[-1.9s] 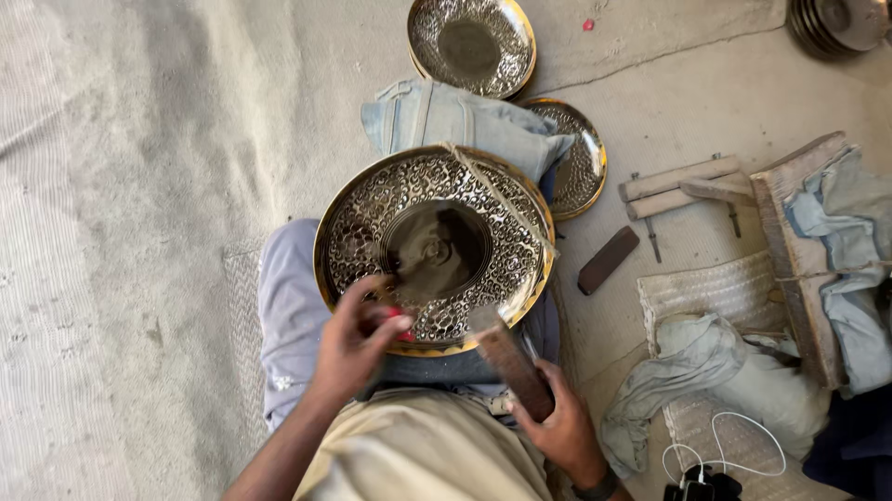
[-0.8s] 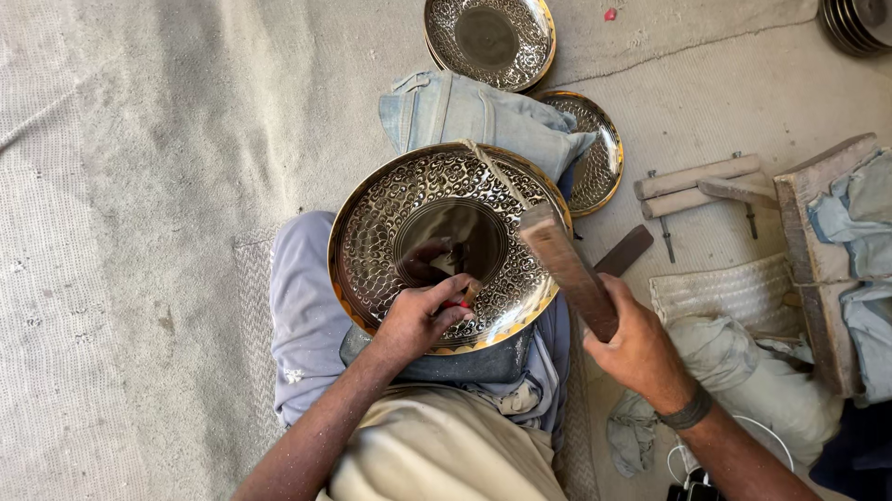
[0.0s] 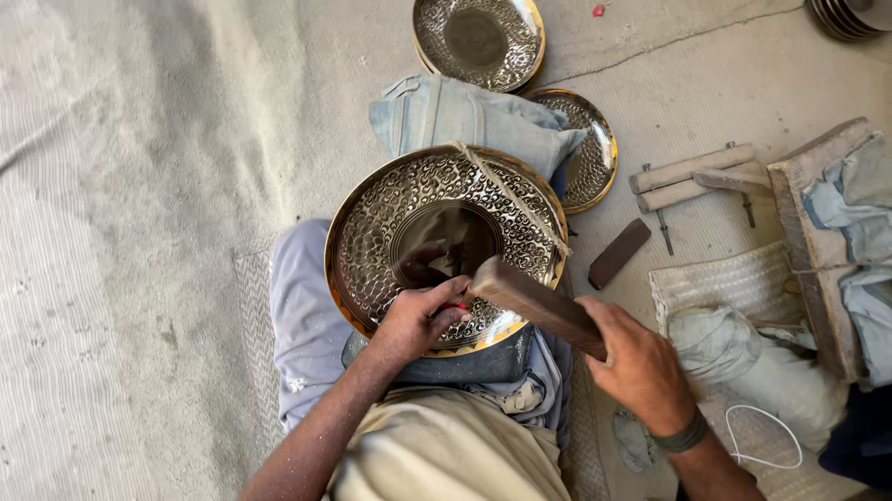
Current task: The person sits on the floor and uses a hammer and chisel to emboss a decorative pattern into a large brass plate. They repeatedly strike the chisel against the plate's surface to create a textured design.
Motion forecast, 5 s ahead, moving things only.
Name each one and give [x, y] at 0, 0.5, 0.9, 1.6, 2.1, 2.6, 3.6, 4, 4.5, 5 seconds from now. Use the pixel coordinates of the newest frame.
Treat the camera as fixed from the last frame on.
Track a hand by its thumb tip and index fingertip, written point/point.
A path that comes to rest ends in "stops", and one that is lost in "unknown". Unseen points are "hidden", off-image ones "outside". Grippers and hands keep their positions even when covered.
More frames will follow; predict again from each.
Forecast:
wooden mallet stick: [549, 309] [595, 322] [577, 376] [556, 359] [559, 356] [598, 365] [596, 360] [555, 355] [586, 342] [547, 271]
small chisel with red band: [461, 302] [461, 289] [498, 306] [503, 310] [503, 309] [500, 309] [494, 312] [493, 312] [452, 277] [448, 283]
left hand: [462, 314]/[467, 277] [477, 308]/[477, 283] [488, 318]/[521, 298] [493, 322]/[524, 299] [492, 322]/[524, 300] [490, 318]/[523, 302] [481, 327]/[512, 303] [479, 325]/[513, 302] [465, 290]/[455, 259] [459, 295]/[448, 269]
right hand: [589, 357]/[584, 293] [577, 365]/[600, 320] [564, 409]/[602, 383] [564, 404]/[595, 367] [562, 400]/[587, 365] [570, 395]/[598, 368] [567, 391]/[588, 370] [561, 398]/[589, 362] [552, 388]/[586, 346] [562, 316]/[573, 255]

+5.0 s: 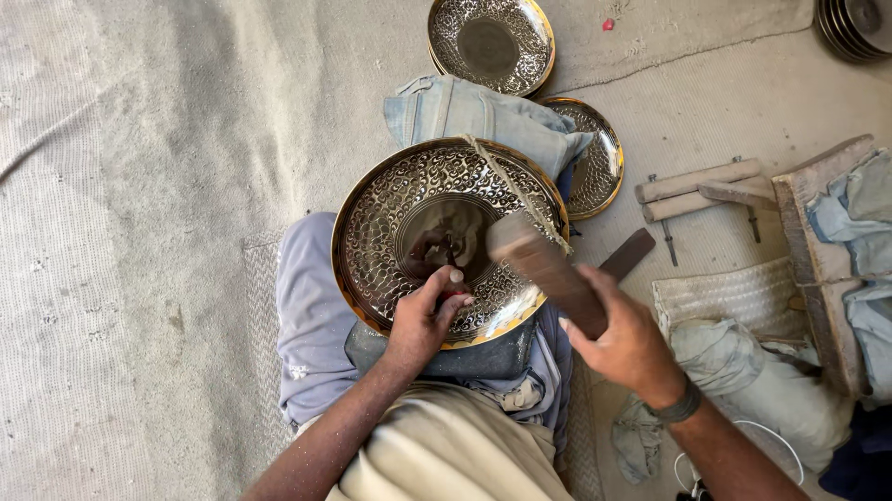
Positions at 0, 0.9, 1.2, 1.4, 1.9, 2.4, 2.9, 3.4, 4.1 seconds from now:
wooden mallet stick: [555, 278] [560, 296] [555, 276] [622, 233] [585, 260] [556, 288] [564, 271] [583, 271] [597, 327]
small chisel with red band: [456, 287] [451, 291] [456, 288] [456, 286] [465, 290] [466, 291] [469, 284] [470, 292] [493, 299]
left hand: [466, 299]/[456, 273] [466, 296]/[457, 265] [467, 298]/[460, 266] [469, 300]/[460, 270] [474, 305]/[470, 273] [475, 305]/[471, 274] [474, 303]/[473, 269] [476, 308]/[473, 274] [489, 318]/[506, 282]
right hand: [567, 323]/[581, 262] [607, 308]/[574, 265] [609, 328]/[584, 264] [585, 298]/[603, 255] [589, 314]/[602, 253] [608, 327]/[590, 269] [600, 329]/[607, 261] [613, 315]/[621, 253] [583, 367]/[608, 321]

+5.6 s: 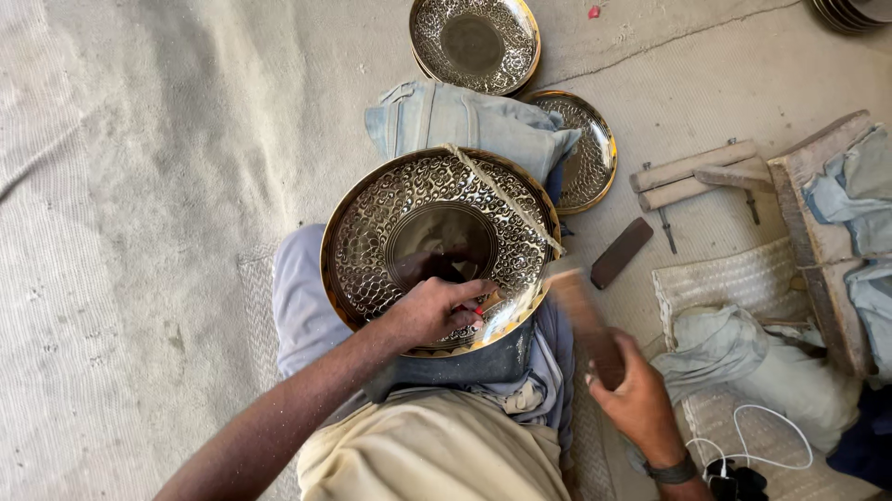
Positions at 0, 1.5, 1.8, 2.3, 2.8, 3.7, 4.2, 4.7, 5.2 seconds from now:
wooden mallet stick: [588, 331] [557, 356] [585, 359] [609, 363] [627, 385] [484, 226] [483, 261] [500, 280] [496, 251]
small chisel with red band: [484, 305] [487, 316] [486, 317] [484, 322] [487, 335] [411, 294] [412, 294] [413, 305] [412, 291]
left hand: [478, 320]/[497, 285] [479, 332]/[506, 302] [478, 335]/[506, 305] [476, 336]/[506, 309] [471, 343]/[505, 328] [426, 304]/[409, 285] [427, 305]/[411, 288] [426, 305]/[412, 288] [427, 301]/[411, 277]
right hand: [590, 375]/[606, 329] [570, 406]/[591, 362] [566, 399]/[591, 362] [576, 398]/[603, 373] [570, 400]/[603, 388] [513, 280]/[503, 217] [536, 295]/[512, 235] [548, 306]/[509, 244] [539, 306]/[533, 238]

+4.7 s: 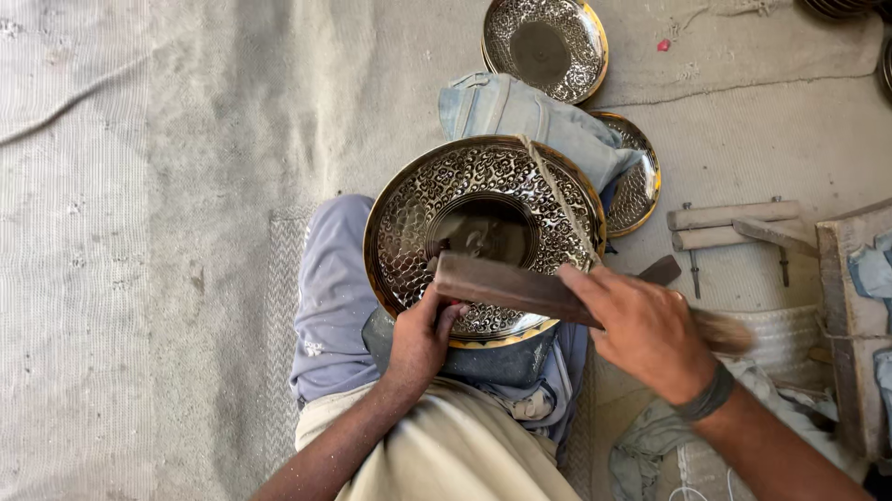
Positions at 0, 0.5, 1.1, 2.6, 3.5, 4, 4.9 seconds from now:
wooden mallet stick: [546, 294] [545, 265] [565, 273] [563, 277] [600, 336] [634, 308] [599, 316]
small chisel with red band: [449, 302] [451, 288] [466, 285] [436, 282] [525, 278] stops
left hand: [462, 304]/[451, 285] [463, 300]/[453, 274] [471, 301]/[467, 273] [442, 291]/[438, 277] [527, 294]/[541, 256] stops
right hand: [589, 329]/[564, 260] [579, 327]/[585, 259] [595, 326]/[607, 263] [599, 337]/[616, 280] [583, 378]/[623, 343] [618, 356]/[652, 317] [617, 376]/[650, 331]

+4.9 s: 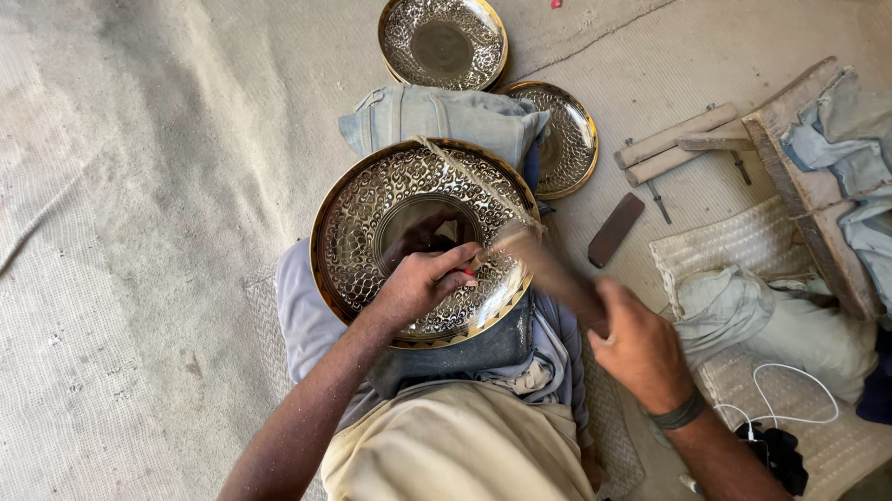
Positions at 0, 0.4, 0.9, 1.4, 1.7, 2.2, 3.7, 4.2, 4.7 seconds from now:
wooden mallet stick: [557, 281] [565, 258] [557, 280] [559, 291] [619, 261] [541, 280] [598, 260] [557, 268] [544, 292]
small chisel with red band: [471, 264] [466, 261] [468, 270] [467, 273] [466, 266] [461, 275] stops
left hand: [473, 283]/[479, 247] [472, 282]/[474, 244] [471, 287]/[475, 249] [470, 287]/[477, 250] [468, 286]/[473, 249] [466, 288]/[470, 250] [460, 294]/[465, 259] stops
right hand: [593, 332]/[606, 279] [583, 318]/[600, 262] [578, 320]/[592, 271] [592, 335]/[594, 279] [580, 315]/[600, 287] [580, 324]/[578, 278] [571, 314]/[583, 287] [571, 314]/[588, 266] [580, 334]/[580, 284]

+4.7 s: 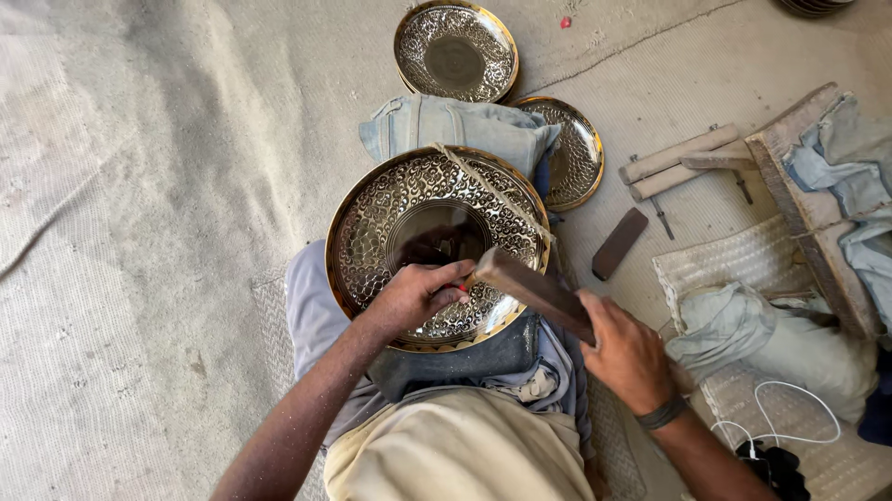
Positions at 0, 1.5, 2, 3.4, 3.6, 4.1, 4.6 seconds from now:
wooden mallet stick: [549, 299] [582, 283] [554, 266] [479, 251] [506, 262] [485, 250] [480, 252]
small chisel with red band: [464, 283] [465, 289] [425, 263] [421, 311] stops
left hand: [467, 298]/[475, 262] [464, 307]/[476, 270] [435, 275]/[428, 248] [438, 318]/[420, 302] stops
right hand: [584, 342]/[585, 293] [579, 326]/[598, 279] [534, 314]/[562, 276] [539, 273]/[504, 220] [557, 272]/[517, 232] [543, 275]/[509, 218] [533, 278]/[501, 221]

